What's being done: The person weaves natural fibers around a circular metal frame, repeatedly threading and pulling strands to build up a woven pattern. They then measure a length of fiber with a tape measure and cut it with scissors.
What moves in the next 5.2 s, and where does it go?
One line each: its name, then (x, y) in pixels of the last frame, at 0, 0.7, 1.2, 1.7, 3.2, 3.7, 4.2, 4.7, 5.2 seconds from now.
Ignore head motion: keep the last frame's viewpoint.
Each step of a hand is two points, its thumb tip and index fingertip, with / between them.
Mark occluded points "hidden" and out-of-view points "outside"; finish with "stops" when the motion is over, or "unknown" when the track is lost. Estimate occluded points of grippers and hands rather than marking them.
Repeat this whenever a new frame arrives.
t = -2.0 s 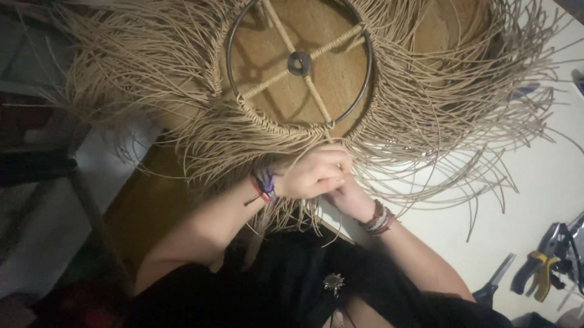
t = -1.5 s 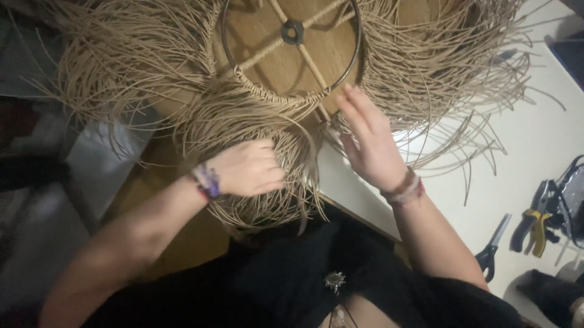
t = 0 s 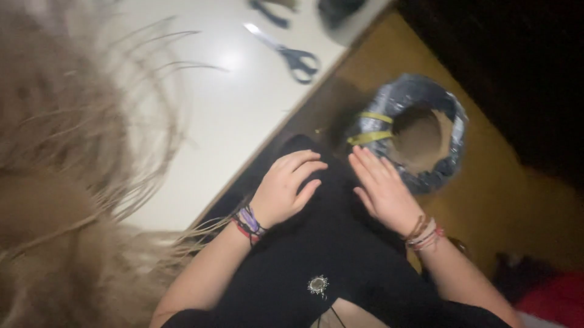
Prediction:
yellow tape measure: (370, 137) (370, 137) (374, 153) (398, 177) (115, 207) (101, 278) outside outside outside
length of tan fiber cord: hidden hidden hidden (365, 188) (226, 172) (213, 171) (249, 265) (249, 271) (258, 257)
left hand: (319, 181)/(323, 165) (363, 173)/(363, 171) (360, 173)/(362, 170) (359, 193)/(345, 195) (210, 177)/(212, 182) (205, 176)/(206, 181) (232, 301)/(237, 288) (218, 313)/(225, 303) (251, 274)/(253, 263)
right hand: (356, 188)/(351, 156) (376, 150)/(384, 136) (363, 158)/(367, 161) (379, 193)/(376, 196) (236, 170)/(239, 172) (213, 168)/(219, 164) (269, 247)/(274, 240) (285, 249)/(293, 245) (261, 253)/(268, 249)

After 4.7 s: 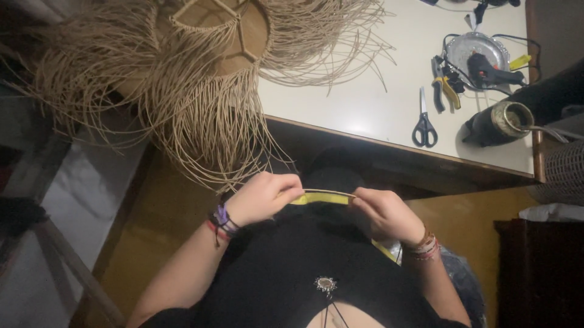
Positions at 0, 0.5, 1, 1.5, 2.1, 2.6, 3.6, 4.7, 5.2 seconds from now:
yellow tape measure: (324, 198) (324, 201) (327, 187) (331, 189) (339, 173) (356, 198) (326, 166) (293, 195) (315, 184)
length of tan fiber cord: (327, 191) (330, 194) (328, 180) (319, 156) (380, 155) (345, 188) (326, 166) (292, 203) (315, 180)
left hand: (302, 189)/(300, 197) (328, 192)/(326, 195) (310, 178)/(309, 186) (326, 177)/(335, 184) (290, 157)/(295, 156) (350, 203)/(351, 201) (320, 161)/(324, 153) (255, 166)/(240, 139) (268, 174)/(267, 181)
right hand: (353, 199)/(355, 207) (331, 196)/(333, 202) (348, 184)/(350, 191) (341, 171)/(335, 180) (389, 176)/(384, 176) (359, 201)/(354, 216) (340, 184)/(337, 197) (327, 206)/(327, 207) (365, 194)/(362, 194)

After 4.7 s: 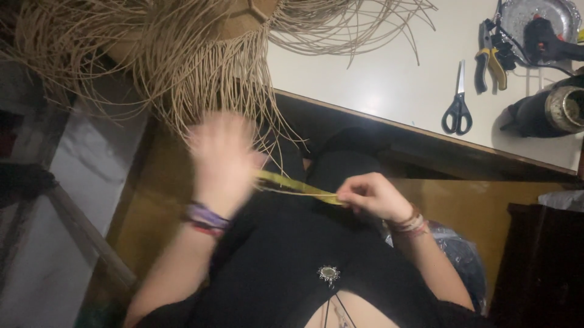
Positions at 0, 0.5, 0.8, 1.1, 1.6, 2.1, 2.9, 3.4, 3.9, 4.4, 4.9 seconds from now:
yellow tape measure: (301, 187) (325, 178) (303, 180) (257, 175) (317, 185) (266, 176) (328, 187) (301, 184) (375, 202) (382, 202) (293, 185)
length of tan fiber cord: (299, 193) (325, 172) (303, 172) (339, 189) (317, 180) (356, 198) (325, 193) (382, 199) (390, 196) (398, 196) (405, 212)
left hand: (261, 152)/(244, 122) (275, 164)/(273, 171) (227, 170)/(226, 173) (340, 191)/(334, 187) (246, 169)/(241, 170) (357, 202)/(352, 197) (274, 168)/(273, 162) (378, 197)/(372, 198) (376, 193)/(366, 198) (386, 192)/(376, 199) (406, 214)/(401, 215)
right hand: (337, 199)/(337, 200) (379, 189)/(376, 187) (382, 192)/(381, 192) (335, 191)/(338, 189) (396, 198)/(398, 198) (356, 202)/(360, 201) (391, 200)/(391, 198) (387, 203)/(386, 200) (411, 204)/(406, 201) (418, 205)/(413, 202) (404, 216)/(408, 214)

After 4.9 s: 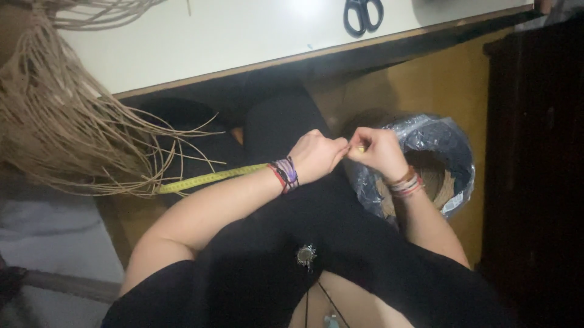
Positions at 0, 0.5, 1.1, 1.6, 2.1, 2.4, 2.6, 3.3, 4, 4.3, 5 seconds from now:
yellow tape measure: (224, 175) (220, 171) (235, 181) stops
black-handled scissors: (362, 11) (362, 11) (341, 3) (346, 107) (276, 154) (263, 167) (276, 132) (308, 9) stops
length of tan fiber cord: (348, 148) (337, 133) (296, 115) (256, 118) (256, 142) (244, 163) (238, 142) (243, 129) (227, 198) (219, 233) (263, 181)
long tan fiber cord: hidden hidden hidden hidden hidden hidden (259, 125) (257, 130) (234, 154) (208, 154) (263, 177)
left hand: (347, 152)/(344, 152) (337, 134)/(332, 142) (288, 119)/(295, 129) (246, 125)/(261, 134) (256, 150)/(266, 152) (251, 169)/(254, 186) (242, 148)/(249, 163) (227, 152)/(237, 160) (226, 149)/(226, 140) (157, 138)/(163, 137) (262, 199)/(255, 171)
right hand: (349, 151)/(352, 146) (367, 106)/(363, 92) (350, 28)/(360, 6) (347, 133)/(344, 109) (281, 184)/(278, 152) (278, 195)/(273, 175) (278, 158)/(279, 139) (275, 126)/(270, 141) (243, 157)/(237, 159) (246, 160)/(242, 167) (259, 184)/(264, 184)

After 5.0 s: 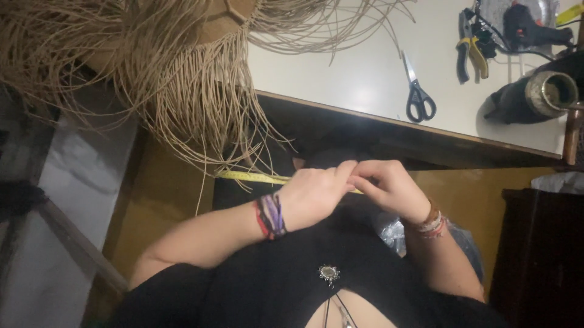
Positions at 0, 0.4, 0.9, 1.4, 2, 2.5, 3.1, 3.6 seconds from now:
black-handled scissors: (415, 89) (415, 89) (415, 89) (415, 89) (415, 89) (415, 89) (413, 89) (398, 158)
length of tan fiber cord: (352, 178) (319, 158) (356, 178) (315, 171) (337, 173) (342, 178) (348, 133) (342, 122)
long tan fiber cord: (354, 175) (323, 156) (358, 177) (324, 160) (341, 170) (348, 176) (381, 145) (360, 124)
left hand: (353, 187)/(353, 167) (215, 149)/(219, 157) (338, 183)/(345, 174) (258, 164)/(254, 151) (298, 170)/(294, 177) (347, 182)/(337, 147) (344, 136)/(336, 150) (332, 125)/(329, 137)
right hand: (346, 181)/(346, 184) (419, 172)/(413, 180) (361, 178)/(364, 185) (376, 175)/(377, 182) (384, 175)/(385, 180) (358, 175)/(360, 178) (406, 120)/(422, 96) (412, 198)/(383, 186)

